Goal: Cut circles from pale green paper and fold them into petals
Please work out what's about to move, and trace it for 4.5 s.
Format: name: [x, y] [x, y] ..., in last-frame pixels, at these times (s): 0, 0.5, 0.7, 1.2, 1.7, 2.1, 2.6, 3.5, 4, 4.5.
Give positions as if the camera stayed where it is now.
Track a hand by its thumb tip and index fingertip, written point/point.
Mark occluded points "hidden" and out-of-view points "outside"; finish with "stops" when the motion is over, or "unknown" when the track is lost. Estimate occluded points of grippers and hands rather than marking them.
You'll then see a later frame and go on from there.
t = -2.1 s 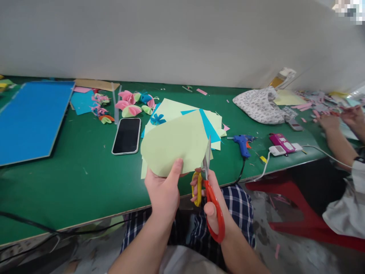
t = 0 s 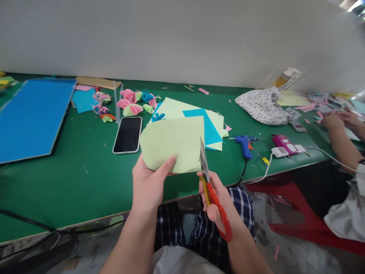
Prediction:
pale green paper cutout: [173, 145] [179, 151] [179, 151] [177, 147] [171, 149] [174, 153] [176, 154] [172, 148] [169, 143] [177, 152]
left hand: [174, 156]/[160, 144] [178, 163]/[166, 150] [178, 162]/[165, 148] [175, 158]/[164, 142] [176, 154]/[157, 139] [181, 160]/[160, 147] [184, 163]/[170, 153] [177, 158]/[157, 142] [169, 151]/[149, 135] [176, 158]/[158, 144]
right hand: [213, 217]/[197, 176] [221, 212]/[198, 172] [223, 212]/[199, 172] [217, 211]/[201, 178] [214, 217]/[196, 178] [219, 222]/[195, 172] [218, 216]/[195, 173] [214, 212]/[196, 178] [211, 220]/[198, 182] [222, 223]/[198, 175]

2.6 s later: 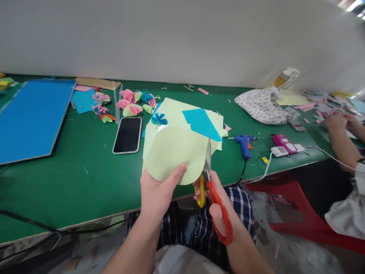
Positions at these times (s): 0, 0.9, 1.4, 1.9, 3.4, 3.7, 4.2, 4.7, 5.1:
pale green paper cutout: [176, 155] [172, 149] [169, 143] [178, 152] [176, 153] [181, 158] [180, 156] [179, 153] [177, 152]
left hand: [184, 163]/[170, 153] [178, 158]/[157, 142] [169, 152]/[149, 136] [176, 159]/[158, 144] [178, 160]/[147, 135] [182, 165]/[154, 138] [181, 164]/[152, 137] [178, 160]/[150, 136] [177, 158]/[147, 134]
right hand: [219, 216]/[195, 173] [214, 212]/[197, 179] [212, 220]/[198, 182] [223, 223]/[198, 175] [222, 219]/[197, 174] [221, 212]/[198, 171] [219, 204]/[198, 171] [220, 207]/[198, 175] [222, 206]/[200, 177]

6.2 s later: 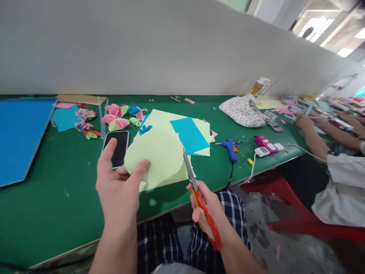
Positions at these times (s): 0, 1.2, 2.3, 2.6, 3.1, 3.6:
scissors with red and yellow handles: [196, 196] [203, 194] [202, 194] [201, 192] [226, 171] [214, 156]
pale green paper cutout: [155, 157] [168, 168] [161, 161] [160, 160] [157, 145] [186, 158]
left hand: [148, 159]/[111, 141] [169, 173]/[131, 147] [160, 165]/[128, 139] [158, 162]/[129, 137] [156, 148]/[139, 122] [179, 158]/[182, 136]
right hand: [196, 220]/[186, 189] [212, 222]/[190, 181] [211, 217]/[190, 188] [205, 214]/[190, 188] [217, 168]/[214, 161] [202, 157]/[206, 149]

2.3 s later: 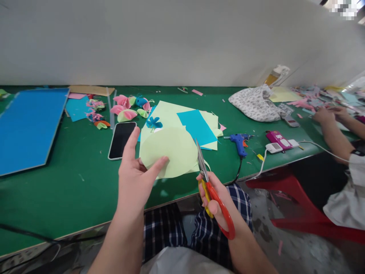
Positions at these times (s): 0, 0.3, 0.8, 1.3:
scissors with red and yellow handles: [209, 186] [208, 185] [235, 165] [223, 150]
pale green paper cutout: [169, 152] [168, 151] [164, 136] [193, 150]
left hand: [167, 156]/[136, 129] [166, 153]/[137, 127] [164, 139]/[147, 112] [186, 149]/[190, 127]
right hand: [219, 210]/[197, 180] [213, 207]/[197, 181] [226, 162]/[222, 155] [210, 150]/[214, 142]

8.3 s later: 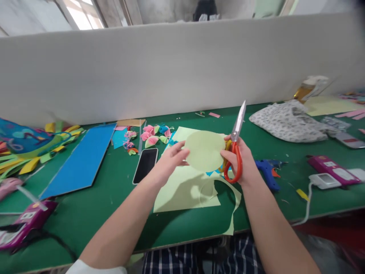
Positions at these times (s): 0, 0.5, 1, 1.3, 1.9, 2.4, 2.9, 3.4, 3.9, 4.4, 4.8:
scissors with red and yellow handles: [234, 146] [221, 154] [203, 166] [204, 166] [206, 165] stops
pale green paper cutout: [205, 151] [180, 135] [175, 132] [179, 135] [182, 135] [175, 132] [181, 135] [181, 136] [182, 136] [182, 134] [182, 132]
left hand: [191, 146]/[196, 145] [177, 134]/[177, 133] [172, 134]/[172, 131] [179, 140]/[181, 135] [184, 144]/[179, 131] [179, 140]/[177, 132] [183, 143]/[184, 137] [184, 144]/[177, 132] [184, 144]/[179, 132] [185, 143]/[184, 134] [184, 140]/[185, 134]
right hand: [219, 151]/[225, 141] [213, 159]/[213, 144] [189, 178]/[194, 155] [195, 175]/[195, 156] [198, 172]/[196, 155] [199, 171]/[198, 151] [196, 171]/[195, 154] [199, 168]/[195, 154] [200, 167]/[196, 155] [200, 167]/[197, 158] [201, 165]/[199, 160]

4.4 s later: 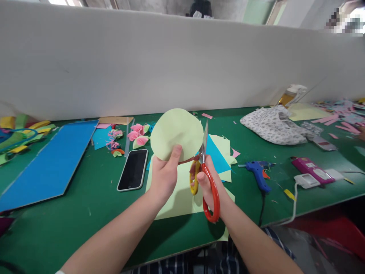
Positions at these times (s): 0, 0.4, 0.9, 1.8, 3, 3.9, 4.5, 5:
pale green paper cutout: [177, 135] [176, 133] [174, 130] [167, 127] [175, 139] [174, 139] [170, 140] [166, 141]
left hand: [180, 145]/[179, 135] [179, 142]/[179, 135] [177, 139]/[176, 130] [170, 134]/[172, 128] [175, 144]/[180, 134] [174, 144]/[178, 133] [169, 145]/[173, 141] [165, 145]/[171, 140]
right hand: [197, 172]/[192, 161] [198, 170]/[194, 164] [198, 169]/[194, 164] [187, 170]/[193, 167] [201, 183]/[194, 157] [200, 177]/[196, 163] [198, 180]/[197, 166] [196, 186]/[197, 166]

